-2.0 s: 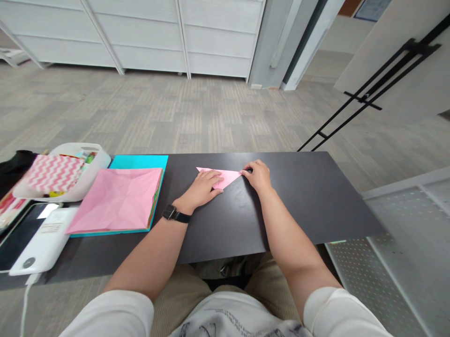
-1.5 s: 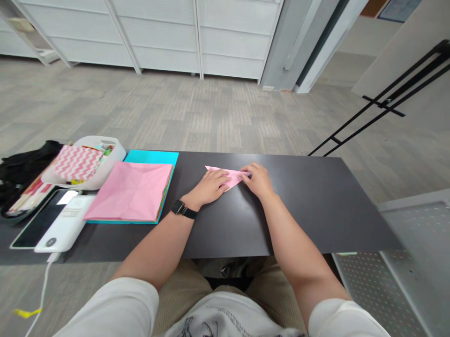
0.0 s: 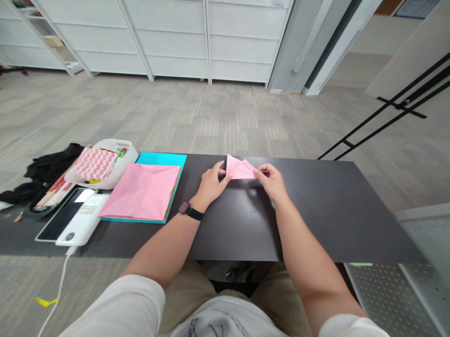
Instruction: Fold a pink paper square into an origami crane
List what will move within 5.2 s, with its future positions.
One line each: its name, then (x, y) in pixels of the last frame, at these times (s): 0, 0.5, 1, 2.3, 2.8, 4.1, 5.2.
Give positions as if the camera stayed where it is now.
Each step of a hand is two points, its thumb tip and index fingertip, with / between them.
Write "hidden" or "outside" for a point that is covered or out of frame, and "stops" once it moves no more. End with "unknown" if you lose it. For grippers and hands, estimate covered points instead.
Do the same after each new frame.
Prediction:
folded pink origami paper: (239, 169) (243, 171) (241, 166) (243, 174) (239, 183) (234, 191) (237, 196)
left hand: (230, 176)/(225, 162) (233, 177)/(228, 164) (238, 181)/(235, 176) (240, 184)/(233, 177) (227, 166)/(231, 167) (228, 172)/(229, 167) (229, 185)/(235, 179)
right hand: (254, 171)/(257, 173) (247, 175)/(246, 173) (243, 178)/(241, 173) (240, 183)/(241, 171) (246, 183)/(239, 177) (249, 170)/(240, 175) (246, 190)/(244, 184)

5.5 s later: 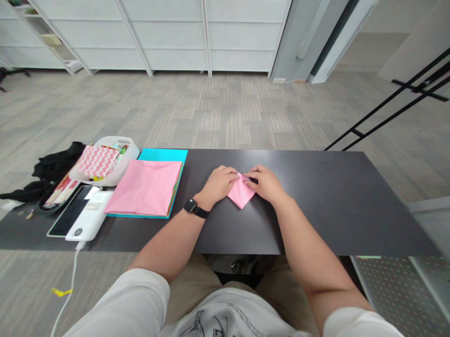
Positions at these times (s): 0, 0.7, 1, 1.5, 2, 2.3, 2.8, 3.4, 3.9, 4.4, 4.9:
left hand: (236, 180)/(242, 181) (239, 192)/(244, 180) (239, 192)/(243, 182) (234, 183)/(241, 183) (233, 183)/(238, 174) (232, 184)/(238, 175) (220, 187)/(231, 184) (213, 195)/(222, 193) (234, 184)/(241, 176) (224, 179)/(231, 167) (237, 190)/(245, 190)
right hand: (246, 181)/(242, 176) (249, 184)/(243, 178) (265, 195)/(257, 191) (243, 177)/(239, 173) (242, 178)/(239, 176) (242, 178)/(239, 176) (243, 178)/(239, 176) (243, 178)/(239, 176) (243, 178)/(239, 175) (242, 180)/(238, 175) (245, 177)/(243, 173)

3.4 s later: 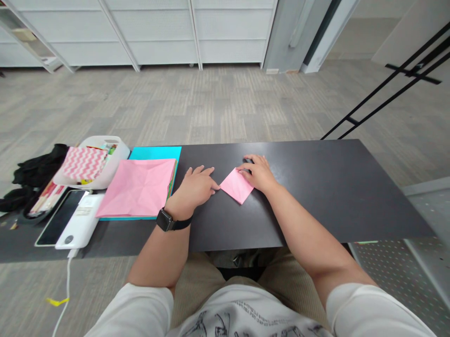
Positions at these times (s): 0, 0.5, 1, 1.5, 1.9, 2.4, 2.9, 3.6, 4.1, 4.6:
folded pink origami paper: (237, 186) (237, 187) (236, 186) (241, 186) (238, 179) (239, 179) (241, 175) (242, 176) stops
left hand: (211, 191)/(219, 189) (231, 179)/(238, 170) (221, 174)/(227, 162) (235, 184)/(243, 185) (233, 182)/(238, 179) (237, 185)/(240, 167) (222, 172)/(231, 168) (229, 178)/(240, 177) (235, 179)/(238, 178) (236, 182)/(238, 182)
right hand: (240, 172)/(236, 170) (240, 172)/(236, 170) (240, 174)/(235, 170) (243, 171)/(240, 167) (248, 173)/(245, 167) (251, 169)/(244, 168) (247, 174)/(240, 173) stops

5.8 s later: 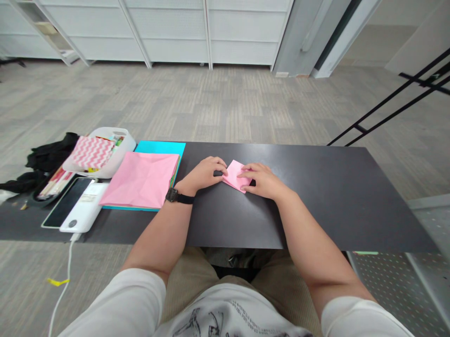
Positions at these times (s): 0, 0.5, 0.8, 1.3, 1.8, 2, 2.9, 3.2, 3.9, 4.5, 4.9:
left hand: (223, 177)/(227, 177) (223, 175)/(228, 175) (230, 176)/(229, 174) (233, 176)/(229, 170) (233, 176)/(229, 170) (232, 176)/(228, 169) (235, 176)/(235, 177) (234, 180)/(235, 179) (232, 205)/(243, 193) (233, 189)/(237, 183) (228, 180)/(232, 176)
right hand: (243, 189)/(237, 179) (247, 181)/(234, 176) (243, 186)/(236, 180) stops

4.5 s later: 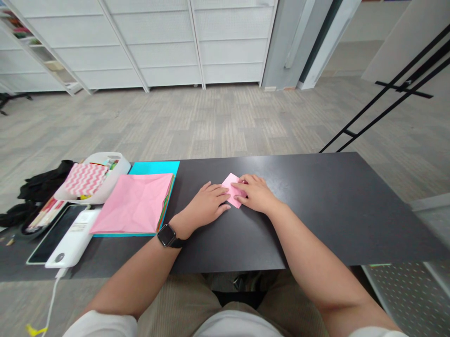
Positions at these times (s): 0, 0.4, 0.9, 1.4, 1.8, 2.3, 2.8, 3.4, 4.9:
left hand: (229, 206)/(232, 199) (223, 196)/(228, 191) (229, 187)/(231, 184) (234, 198)/(234, 192) (230, 195)/(233, 192) (232, 198)/(234, 193) (236, 204)/(238, 193) (235, 203)/(239, 193) (232, 194)/(238, 189)
right hand: (236, 198)/(230, 186) (237, 198)/(230, 186) (236, 198)/(233, 186) (258, 185)/(245, 177) (254, 187)/(242, 181) (250, 184)/(244, 184) (249, 189)/(243, 189) (243, 184)/(242, 185) (241, 181)/(240, 182)

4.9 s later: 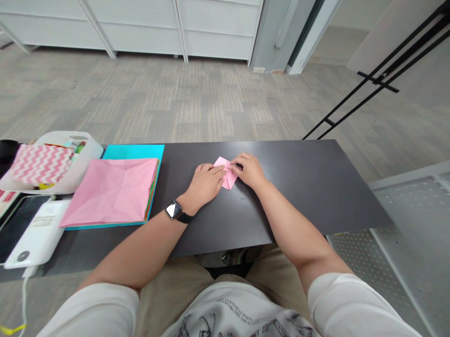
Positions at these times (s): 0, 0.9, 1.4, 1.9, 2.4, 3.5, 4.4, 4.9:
folded pink origami paper: (226, 173) (226, 173) (226, 173) (227, 172) (232, 181) (229, 185) stops
left hand: (223, 179)/(229, 175) (224, 181)/(228, 174) (227, 184)/(228, 174) (226, 182)/(229, 172) (226, 181)/(231, 183) (220, 175)/(225, 172) (224, 182)/(222, 185) (226, 186)/(225, 184)
right hand: (231, 166)/(230, 167) (231, 188)/(229, 170) (235, 171)/(232, 166) (232, 175)/(229, 166) (233, 173)/(229, 168) (233, 174)/(231, 174) (232, 178)/(231, 179) (235, 174)/(235, 177)

